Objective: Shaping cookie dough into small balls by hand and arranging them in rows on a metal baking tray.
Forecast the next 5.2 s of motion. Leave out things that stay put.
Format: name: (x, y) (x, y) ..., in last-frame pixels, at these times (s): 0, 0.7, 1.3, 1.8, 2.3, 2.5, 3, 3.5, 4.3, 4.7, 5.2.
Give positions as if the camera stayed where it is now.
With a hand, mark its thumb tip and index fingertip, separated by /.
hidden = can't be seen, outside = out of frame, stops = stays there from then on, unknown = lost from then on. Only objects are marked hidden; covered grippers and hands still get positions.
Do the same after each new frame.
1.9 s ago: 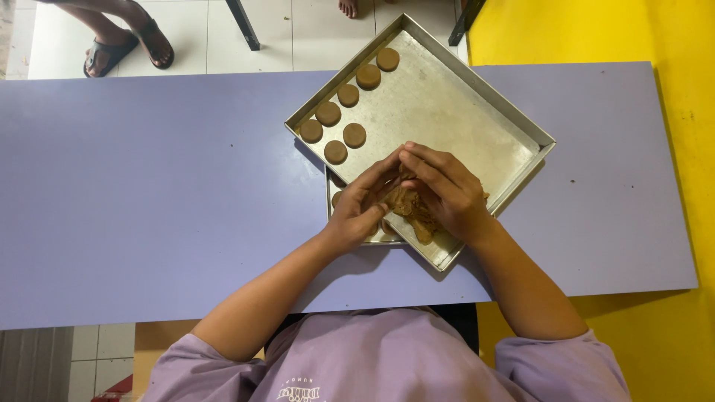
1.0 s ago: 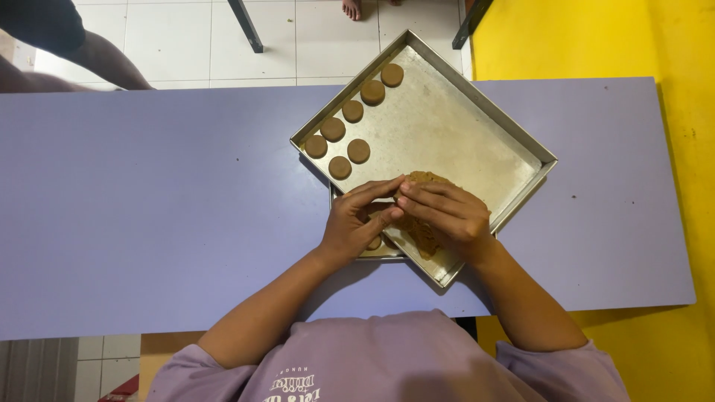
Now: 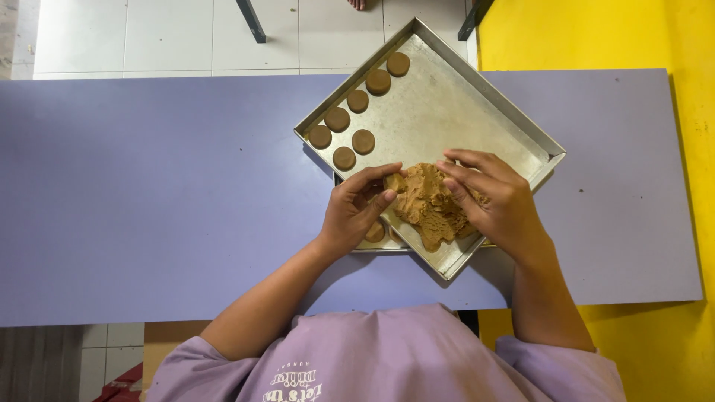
left hand: (395, 192)/(400, 166) (406, 212)/(404, 165) (389, 195)/(435, 188) (359, 167)/(419, 157) (399, 236)/(394, 182) (370, 185)/(429, 178) (343, 154)/(416, 150) (345, 229)/(366, 193) (386, 215)/(436, 205) (364, 187)/(420, 172) (373, 200)/(432, 192)
right hand: (447, 178)/(438, 164) (408, 217)/(396, 199) (408, 197)/(412, 112) (393, 217)/(391, 142) (373, 250)/(360, 166) (419, 190)/(428, 92) (356, 256)/(338, 178) (395, 211)/(411, 174) (432, 272)/(415, 151) (383, 315)/(338, 230) (428, 247)/(411, 120)

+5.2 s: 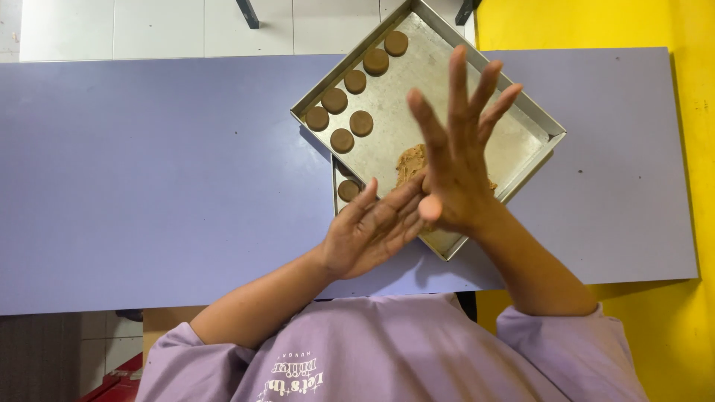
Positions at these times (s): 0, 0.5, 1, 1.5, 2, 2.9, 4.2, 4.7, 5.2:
small brown cookie dough ball: hidden hidden hidden (389, 173) (388, 97) (380, 105) stops
left hand: (376, 178)/(435, 172) (350, 162)/(404, 149) (381, 229)/(410, 182) (350, 207)/(395, 159) (306, 179)/(313, 124) (309, 174)/(334, 147) stops
right hand: (433, 223)/(416, 93) (387, 250)/(357, 159) (377, 271)/(346, 169) (388, 185)/(370, 154) (394, 113)/(377, 92) (390, 130)/(367, 96) (396, 138)/(375, 102) (393, 130)/(376, 91) (385, 139)/(369, 92)

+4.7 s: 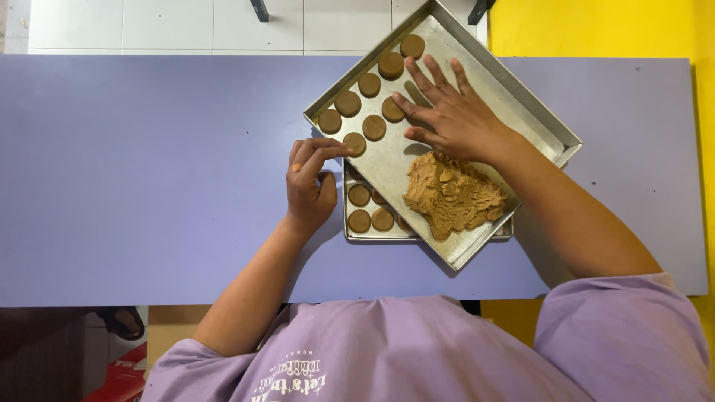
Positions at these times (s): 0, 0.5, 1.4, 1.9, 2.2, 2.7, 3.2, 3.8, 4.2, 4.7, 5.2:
small brown cookie dough ball: hidden hidden hidden hidden hidden hidden hidden (456, 174) (476, 130) (484, 146) (496, 144)
left hand: (319, 180)/(347, 156) (318, 181)/(348, 155) (320, 177)/(355, 158) (322, 179)/(356, 160) (321, 178)/(356, 159) (321, 178)/(356, 160) (324, 178)/(359, 164) stops
right hand: (404, 134)/(388, 93) (397, 142)/(382, 95) (419, 227)/(409, 169) (421, 200)/(418, 178) (441, 181)/(425, 178) (449, 188)/(429, 171) (433, 190)/(428, 161) (453, 174)/(441, 162) (470, 157)/(469, 99) (492, 140)/(477, 136) (510, 127)/(494, 123)

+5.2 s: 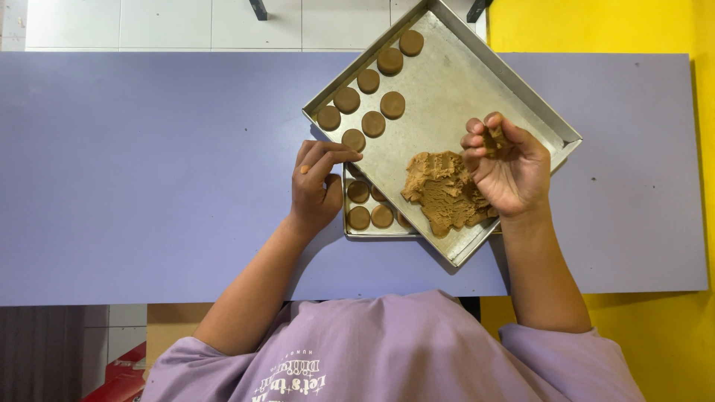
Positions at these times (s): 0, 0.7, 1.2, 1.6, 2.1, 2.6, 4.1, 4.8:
small brown cookie dough ball: (495, 140) (500, 139) (502, 133) (492, 140) (479, 149) (466, 152) stops
left hand: (323, 176)/(361, 160) (322, 176)/(360, 160) (322, 176)/(360, 160) (325, 176)/(363, 162) (325, 176)/(363, 162) (323, 176)/(361, 161) (427, 162)/(425, 148) (443, 171)/(442, 140)
right hand: (509, 123)/(493, 119) (512, 130)/(496, 124) (527, 111)/(499, 106) (553, 116)/(527, 164) (489, 143)/(475, 140) (482, 139)/(468, 130) (459, 150)/(463, 134) (481, 143)/(469, 124)

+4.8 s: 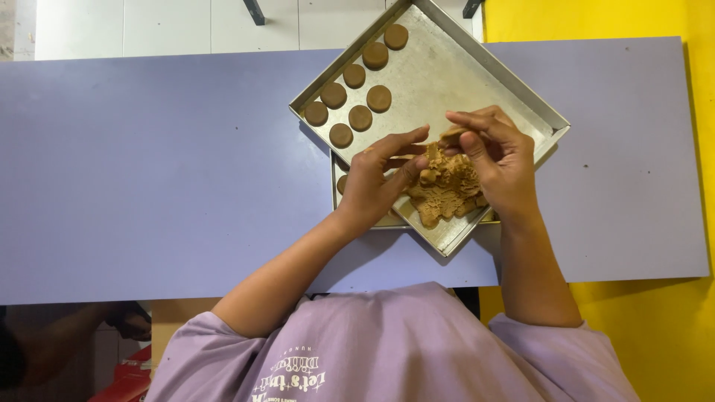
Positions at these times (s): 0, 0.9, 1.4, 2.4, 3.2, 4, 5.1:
small brown cookie dough ball: (454, 138) (420, 158) (420, 161) (419, 168) hidden hidden hidden
left hand: (427, 160)/(426, 129) (417, 153)/(413, 144) (438, 188)/(433, 167) (410, 152)/(441, 139) (392, 215)/(423, 143) (407, 229)/(425, 160) (397, 242)/(424, 160)
right hand: (462, 130)/(451, 112) (411, 155)/(408, 139) (505, 106)/(492, 105) (411, 178)/(437, 99) (382, 183)/(396, 105) (381, 204)/(379, 100) (407, 182)/(413, 50)

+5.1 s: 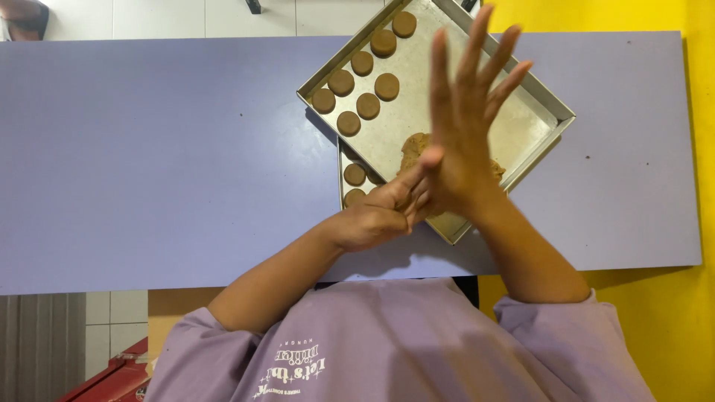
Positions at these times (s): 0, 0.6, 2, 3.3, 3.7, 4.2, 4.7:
left hand: (413, 230)/(440, 150) (401, 224)/(433, 177) (261, 130)/(273, 91) (257, 132)/(275, 104) stops
right hand: (432, 167)/(440, 35) (411, 178)/(419, 47) (418, 80)/(406, 59) (406, 90)/(394, 56) (414, 99)/(398, 64) (415, 91)/(406, 55) (413, 99)/(393, 65)

